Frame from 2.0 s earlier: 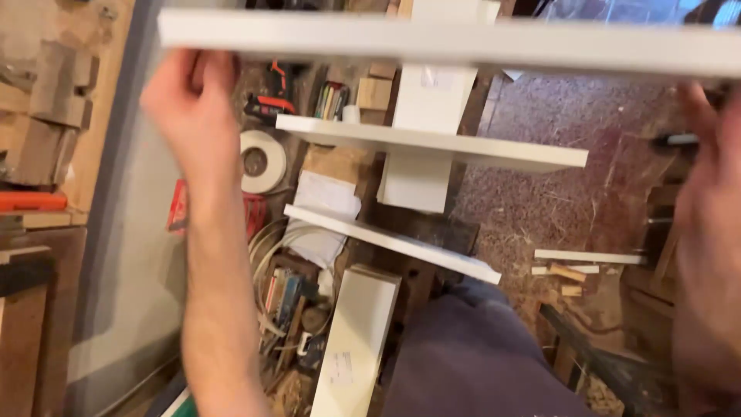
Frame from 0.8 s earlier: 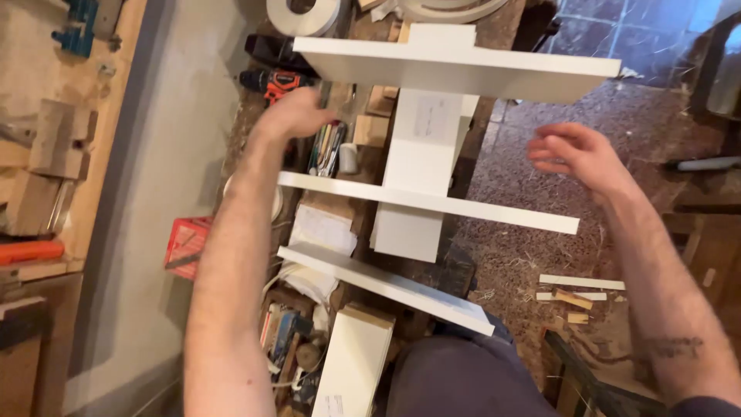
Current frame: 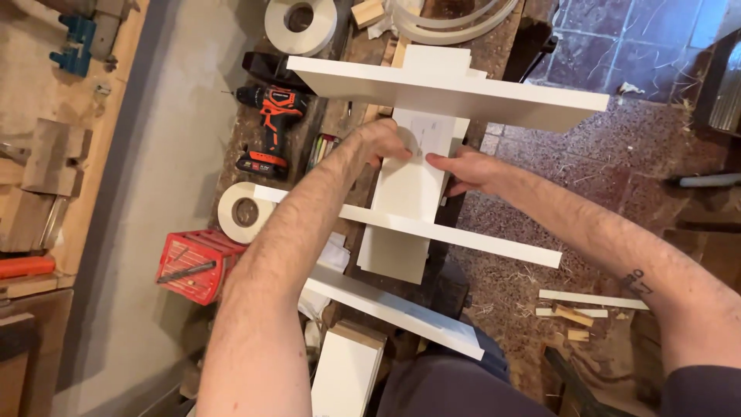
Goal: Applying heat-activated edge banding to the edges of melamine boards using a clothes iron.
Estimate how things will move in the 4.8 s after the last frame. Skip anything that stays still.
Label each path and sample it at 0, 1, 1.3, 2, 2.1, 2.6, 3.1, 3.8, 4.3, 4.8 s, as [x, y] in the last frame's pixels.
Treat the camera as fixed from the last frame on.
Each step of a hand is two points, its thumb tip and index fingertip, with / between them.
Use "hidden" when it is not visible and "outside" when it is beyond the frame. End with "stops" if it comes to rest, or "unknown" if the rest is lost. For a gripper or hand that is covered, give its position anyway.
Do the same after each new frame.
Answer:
white melamine board: [405, 225] [405, 225] [405, 225] [406, 199] [412, 151] [437, 118] stops
white melamine board: [382, 307] [382, 307] [382, 307] [382, 307] [382, 307] [382, 307] [382, 307] [382, 307] [366, 306] [367, 293]
left hand: [410, 159]/[396, 142] [408, 149]/[395, 141] [307, 129]/[320, 102] [297, 182]/[274, 149] [301, 151]/[272, 113] [337, 107]/[311, 72] [335, 104]/[312, 68] [323, 129]/[301, 95] [264, 283]/[257, 257] [286, 273]/[274, 249]
right hand: [428, 156]/[442, 156] [435, 157]/[451, 156] [511, 186]/[498, 174] [539, 261]/[535, 254] [555, 226]/[553, 219] [553, 174]/[587, 149] [553, 174]/[597, 150] [563, 199]/[614, 175] [487, 354]/[486, 321] [453, 345]/[454, 329]

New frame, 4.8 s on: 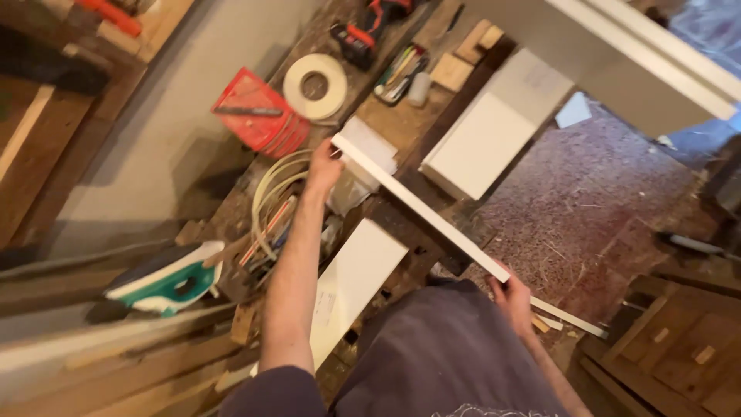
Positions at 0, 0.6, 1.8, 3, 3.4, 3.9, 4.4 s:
white melamine board: [419, 208] [567, 75] [576, 54] hidden hidden hidden hidden
white melamine board with raw edge: [345, 290] [345, 290] [345, 290] [336, 306] [331, 310] [333, 313] [337, 306]
left hand: [342, 166]/[340, 138] [438, 41]/outside [462, 22]/outside [278, 391]/[263, 392] [281, 389]/[242, 393] [279, 393]/[236, 401] [281, 395]/[237, 404]
right hand: [487, 276]/[491, 264] [667, 172]/[685, 175] [674, 140]/[690, 145] [369, 256]/[373, 231] [328, 303]/[320, 290] [318, 317]/[307, 308] [319, 316]/[311, 303]

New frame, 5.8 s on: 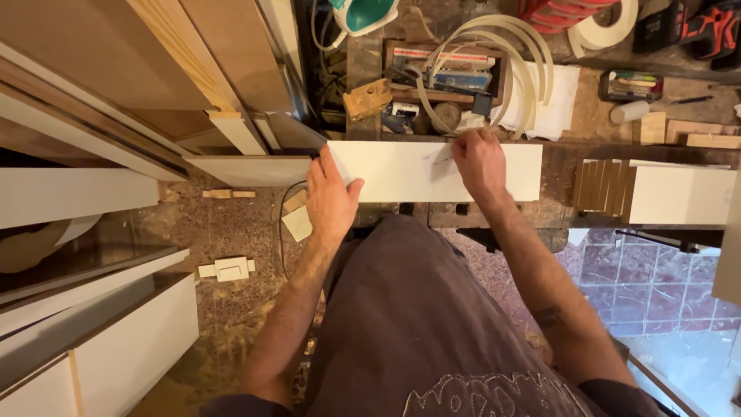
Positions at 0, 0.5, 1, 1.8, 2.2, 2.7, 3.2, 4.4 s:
small paper label: [441, 160] [445, 197] [454, 215] hidden hidden hidden hidden hidden
left hand: [361, 184]/[323, 148] [360, 186]/[321, 153] [460, 226]/[472, 208] [286, 284]/[274, 260] [270, 337]/[243, 332] [270, 290]/[290, 313] [379, 161]/[348, 151] [339, 202]/[357, 158]
right hand: [455, 146]/[460, 145] [460, 209]/[464, 207] [440, 219]/[435, 212] [510, 193]/[500, 187] [573, 174]/[565, 168] [581, 170]/[574, 166] [535, 163]/[546, 151] [569, 175]/[574, 162]

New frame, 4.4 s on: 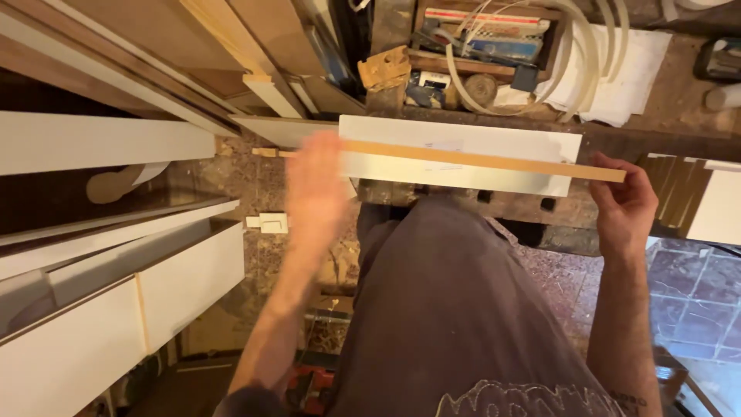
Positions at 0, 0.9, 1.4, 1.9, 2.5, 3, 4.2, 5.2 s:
white edge banding strip: hidden [486, 66] [524, 230] [457, 206] [465, 157] [473, 157] stops
left hand: [320, 183]/[341, 140] [286, 218]/[274, 197] [465, 186]/[458, 180] [344, 161]/[347, 165] [333, 141]/[330, 148] [333, 139]/[330, 147] stops
right hand: [594, 179]/[604, 163] [485, 108]/[483, 111] [533, 259]/[531, 208] [582, 267]/[577, 264] [612, 171]/[623, 174] [620, 167]/[626, 168] [618, 166]/[626, 167] [502, 167]/[502, 168]

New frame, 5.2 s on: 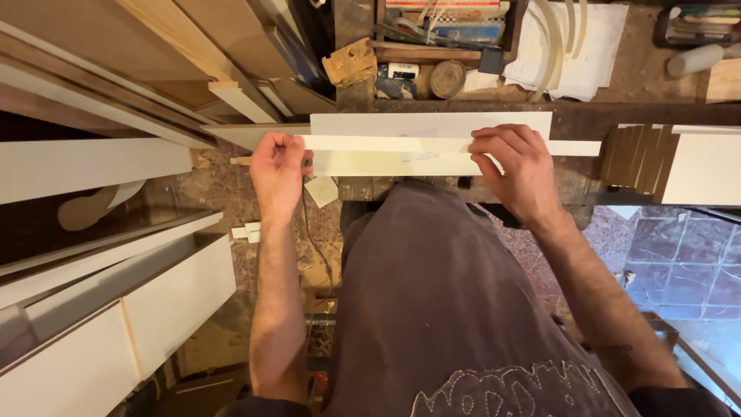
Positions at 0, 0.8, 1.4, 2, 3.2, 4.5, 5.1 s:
white edge banding strip: [446, 145] [442, 144] [450, 140] [471, 141] [480, 151] [495, 155] [530, 160]
teal and white clothes iron: hidden hidden hidden outside [280, 141] [393, 139] [436, 144]
left hand: [297, 139]/[297, 147] [292, 137]/[294, 146] [281, 28]/[268, 14] outside [295, 167]/[294, 132] [392, 167]/[407, 131] [430, 169]/[444, 133]
right hand: [473, 152]/[473, 153] [473, 147]/[471, 153] [471, 149]/[472, 150] [479, 154]/[476, 158] [477, 155]/[478, 158] [492, 157]/[492, 161] [531, 160]/[526, 162]

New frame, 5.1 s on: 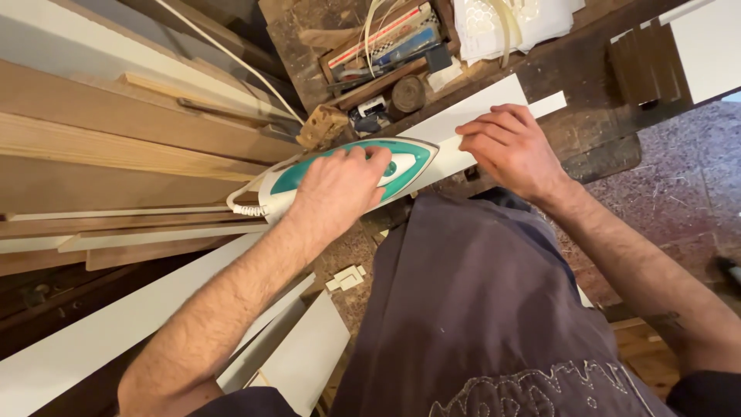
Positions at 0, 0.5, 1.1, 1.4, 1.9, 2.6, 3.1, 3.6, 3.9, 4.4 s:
white melamine board with raw edge: [446, 158] [446, 158] [446, 158] [425, 159] [394, 162] [398, 172] [390, 180] [410, 168] [412, 161] [407, 156]
white edge banding strip: [443, 149] [462, 141] [506, 126] [537, 115] [394, 174] stops
teal and white clothes iron: [350, 177] [363, 172] [399, 159] [432, 145] [487, 114] [483, 118] [510, 111] [533, 107] [538, 110] [537, 115]
left hand: [379, 190]/[371, 158] [391, 186]/[386, 153] [427, 173]/[426, 137] [461, 150]/[463, 122] [526, 115]/[538, 93] [547, 101]/[549, 90] [551, 88]/[556, 80] [562, 123]/[564, 81] [567, 127]/[567, 84] [569, 128]/[567, 89]
right hand: [466, 140]/[462, 145] [487, 135]/[483, 137] [531, 114]/[533, 118] [538, 115]/[545, 105] [547, 116]/[551, 101] [536, 127]/[539, 114] [549, 112]/[545, 104] [558, 105]/[557, 104] [563, 107]/[565, 110] [563, 111]/[567, 113]

